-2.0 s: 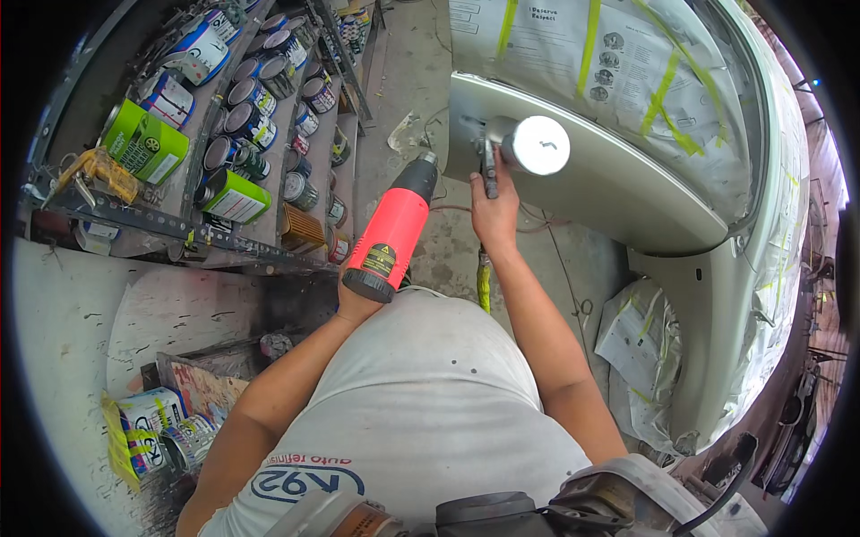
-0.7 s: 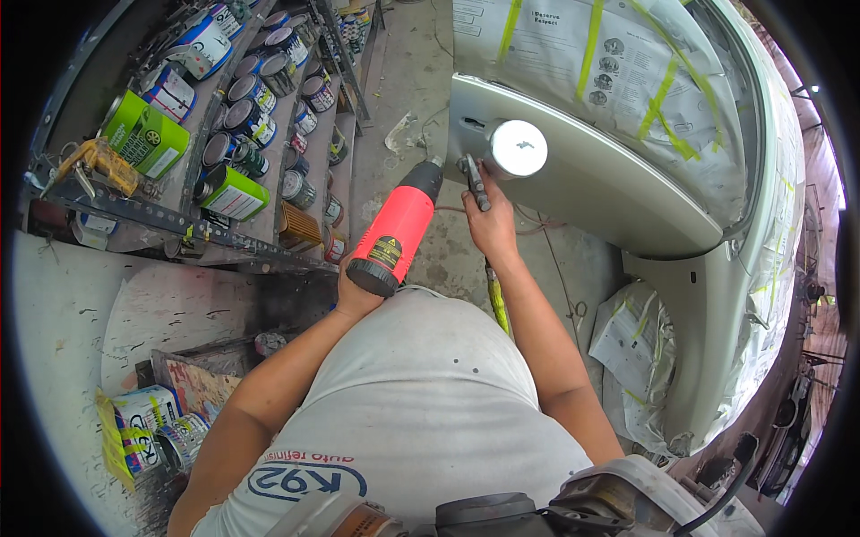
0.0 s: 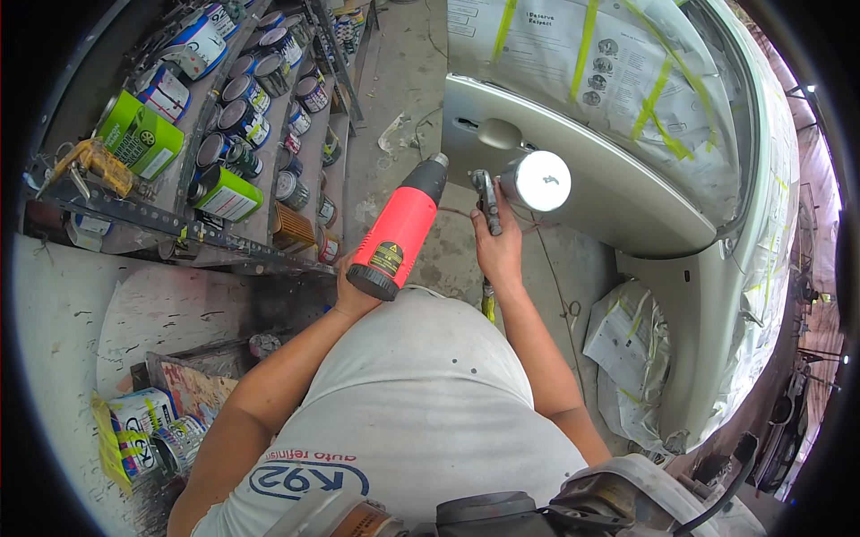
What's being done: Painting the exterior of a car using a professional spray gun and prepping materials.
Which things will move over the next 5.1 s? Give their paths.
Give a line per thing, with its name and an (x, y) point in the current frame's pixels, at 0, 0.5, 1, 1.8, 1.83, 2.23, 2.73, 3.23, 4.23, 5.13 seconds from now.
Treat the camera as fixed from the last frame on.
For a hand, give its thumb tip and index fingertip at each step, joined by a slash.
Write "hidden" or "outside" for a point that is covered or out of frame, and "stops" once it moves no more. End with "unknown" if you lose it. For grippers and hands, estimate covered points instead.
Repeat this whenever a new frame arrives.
red heat gun: (400, 228) (394, 227) (396, 227) (406, 221) (409, 222) (390, 202) (413, 226) (414, 198) (420, 210) (415, 226)
metal spray gun with cup and hose: (500, 192) (487, 183) (491, 171) (531, 296) (531, 301) (571, 354) (588, 349) (613, 310) (591, 316) (578, 328)
round metal cup lid: (543, 180) (520, 169) (533, 158) (553, 290) (553, 297) (593, 355) (617, 350) (643, 307) (621, 313) (604, 326)
left hand: (395, 275)/(384, 250) (392, 275)/(383, 254) (393, 274)/(384, 255) (399, 260)/(397, 248) (400, 262)/(397, 249) (398, 238)/(386, 221) (411, 260)/(403, 246) (414, 231)/(406, 222) (407, 252)/(392, 231) (406, 264)/(396, 245)
right hand: (479, 211)/(499, 180) (462, 204)/(482, 174) (467, 192)/(484, 160) (513, 302)/(533, 284) (513, 309)/(532, 293) (551, 355)/(568, 353) (570, 341)/(589, 337) (592, 309)/(607, 303) (572, 318)/(587, 310) (556, 330)/(573, 322)

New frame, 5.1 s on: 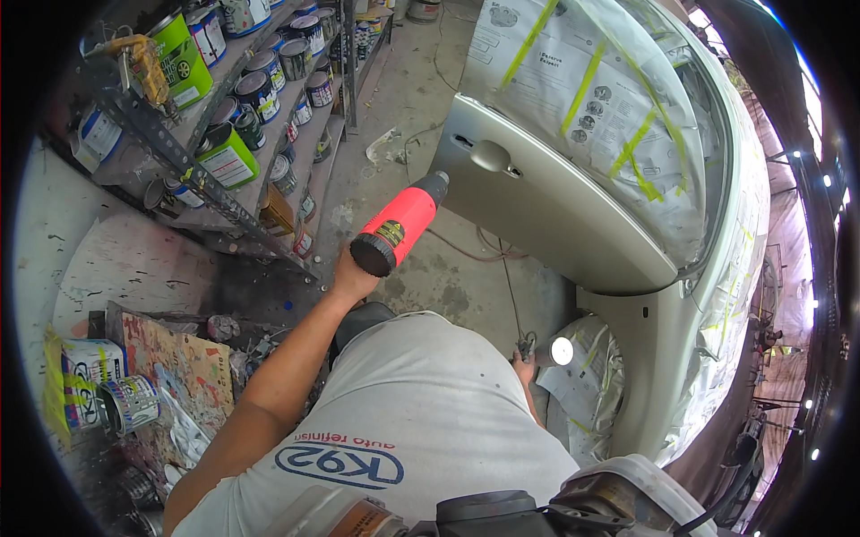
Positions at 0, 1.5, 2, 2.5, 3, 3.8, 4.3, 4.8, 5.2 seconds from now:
red heat gun: (400, 224) (381, 204) (390, 209) (402, 213) (395, 202) (408, 183) (394, 189) (388, 196) (406, 215)
metal spray gun with cup and hose: (536, 350) (471, 177) (482, 176) (527, 196) (524, 288) (549, 334) (537, 317) (540, 331) (543, 330)
round metal cup lid: (562, 350) (509, 153) (515, 156) (568, 190) (544, 279) (569, 332) (555, 309) (560, 325) (566, 324)
left hand: (386, 259)/(379, 240) (371, 238)/(365, 228) (384, 243)/(377, 233) (391, 251)/(383, 235) (407, 237)/(386, 221) (413, 217)/(394, 205) (395, 224)/(384, 215) (396, 227)/(383, 222) (412, 247)/(390, 229)
right hand: (515, 350)/(531, 344) (456, 195)/(472, 170) (467, 195)/(482, 169) (506, 214)/(523, 190) (510, 303)/(523, 286) (532, 339)/(546, 334) (522, 325)/(535, 315) (525, 336)/(539, 329) (527, 334)/(542, 325)

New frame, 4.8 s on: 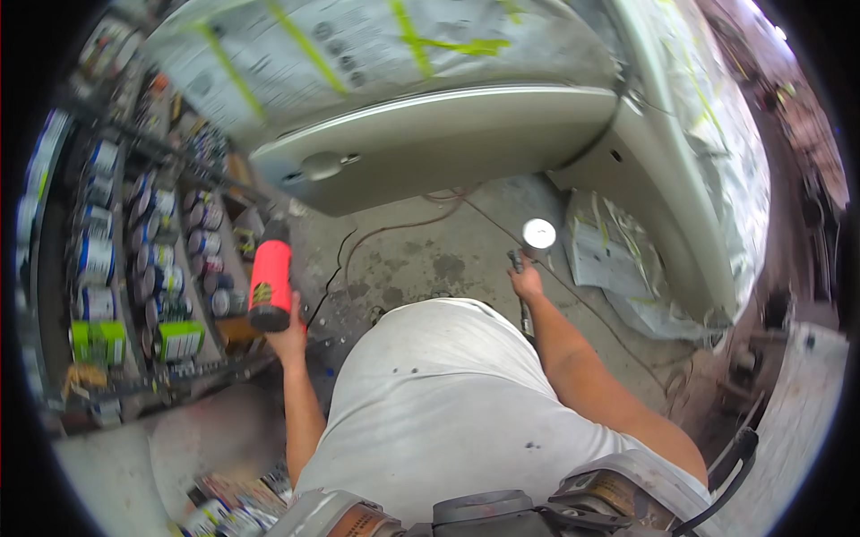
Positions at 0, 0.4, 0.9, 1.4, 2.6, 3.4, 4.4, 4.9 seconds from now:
red heat gun: (271, 278) (290, 282) (272, 279) (278, 277) (287, 269) (257, 285) (157, 232) (139, 247)
metal spray gun with cup and hose: (524, 254) (527, 249) (526, 244) (531, 242) (527, 244) (533, 242) (538, 273) (552, 235)
round metal cup lid: (539, 234) (545, 228) (542, 222) (548, 221) (544, 222) (547, 220) (565, 258) (601, 252)
left hand: (295, 295)/(288, 297) (315, 300)/(294, 298) (306, 297)/(283, 292) (307, 296)/(286, 292) (314, 292)/(298, 285) (290, 294)/(287, 295) (159, 240)/(157, 249) (245, 196)/(233, 183)
right hand: (510, 270)/(523, 252) (513, 266)/(524, 245) (514, 260)/(524, 238) (518, 260)/(528, 238) (512, 262)/(524, 243) (519, 260)/(526, 241) (515, 282)/(533, 265) (530, 249)/(552, 237)

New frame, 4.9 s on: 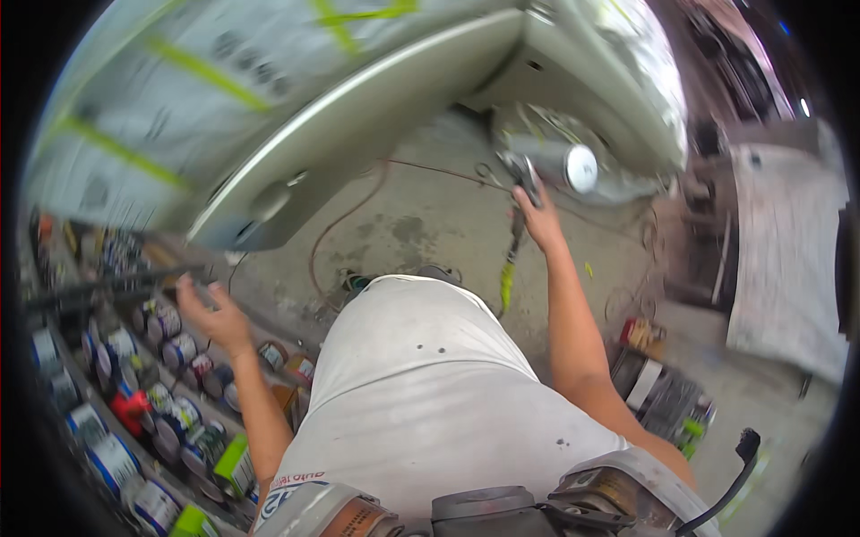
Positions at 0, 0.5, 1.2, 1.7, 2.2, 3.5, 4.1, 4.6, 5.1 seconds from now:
metal spray gun with cup and hose: (532, 168) (636, 189) (695, 354) (640, 397) (626, 413) (590, 466) (571, 439) (562, 424) (564, 436)
round metal cup lid: (582, 168) (674, 193) (715, 397) (659, 438) (637, 457) outside outside stops
small grey can: hidden hidden (491, 437) (491, 437) (491, 437) (491, 437) (491, 437) (472, 423) (522, 445)
left hand: (214, 284)/(192, 279) (624, 229)/(619, 210) (684, 353)/(686, 348) (645, 393)/(634, 398) (628, 414)/(614, 421) (604, 451)/(592, 460) (582, 426)/(576, 427) (571, 413)/(566, 414) (574, 421)/(571, 425)
right hand: (521, 189)/(530, 170) (623, 215)/(636, 190) (709, 378)/(721, 398) (656, 419)/(670, 444) (636, 435)/(651, 461) outside (525, 501)/(525, 515) (475, 415)/(464, 428) (522, 437)/(517, 453)

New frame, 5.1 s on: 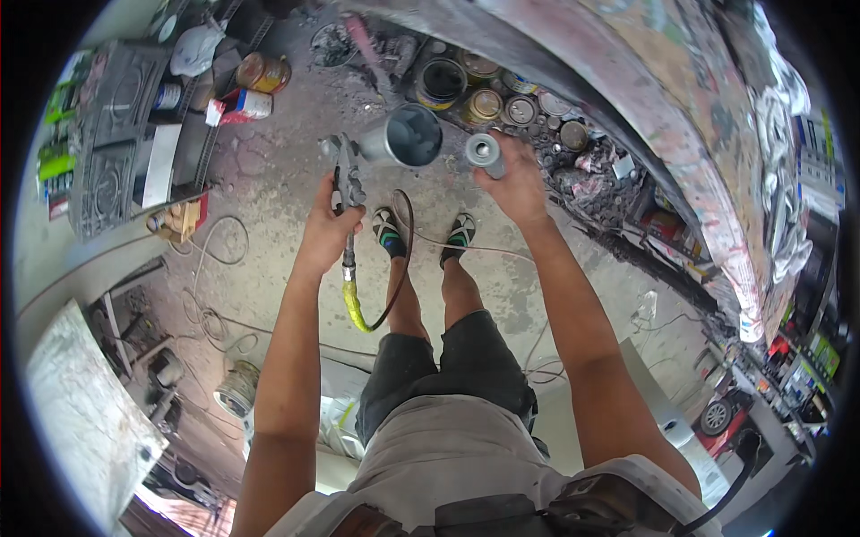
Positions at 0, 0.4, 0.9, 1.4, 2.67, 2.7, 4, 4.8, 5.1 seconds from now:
metal spray gun with cup and hose: (368, 152) (394, 129) (420, 132) (435, 130) (448, 130) (448, 130) (195, 66) hidden hidden
small grey can: (484, 152) (480, 142) (493, 144) (496, 147) (495, 150) (494, 150) (511, 136) stops
left hand: (364, 209)/(351, 175) (380, 180)/(367, 141) (401, 181)/(388, 134) (411, 180)/(401, 126) (418, 177)/(415, 123) (416, 177)/(413, 123) (193, 116)/(197, 108) unknown

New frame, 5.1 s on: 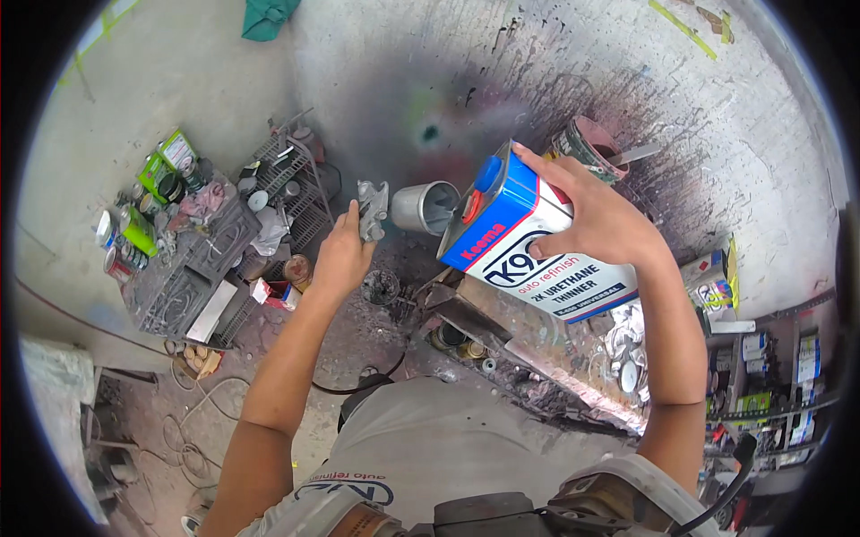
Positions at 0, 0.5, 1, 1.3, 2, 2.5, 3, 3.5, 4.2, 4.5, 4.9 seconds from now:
metal spray gun with cup and hose: (392, 209) (417, 219) (441, 199) (428, 186) (397, 243) (526, 354) (552, 358) (607, 347) (582, 343) (356, 344) (285, 328)
round metal cup lid: (629, 377) (629, 377) (629, 377) (629, 377) (629, 355) (627, 385) (613, 383) (649, 321) (627, 322) (367, 308) (266, 286)
blue and white K92 thinner can: (537, 239) (540, 257) (553, 260) (582, 255) (592, 248) stops
crumpled white rag: (655, 376) (655, 376) (655, 376) (655, 376) (655, 376) (655, 376) (655, 376) (665, 362) (619, 348) (555, 389) (385, 392)
left hand: (375, 237)/(352, 204) (401, 240)/(385, 206) (424, 217)/(411, 192) (417, 202)/(405, 192) (393, 276)/(384, 283) (517, 377)/(496, 340) (540, 382)/(527, 343) (605, 359)/(579, 367) (572, 367)/(544, 374) (368, 370)/(369, 369) (291, 346)/(305, 347)
right hand: (545, 253)/(523, 150) (538, 272)/(522, 173) (576, 300)/(619, 210) (599, 270)/(660, 249) (609, 357)/(626, 329) (605, 406)/(628, 362) (591, 401)/(608, 365) (660, 370)/(671, 354) (635, 329)/(622, 321) (572, 368)/(566, 355) (399, 369)/(386, 362)

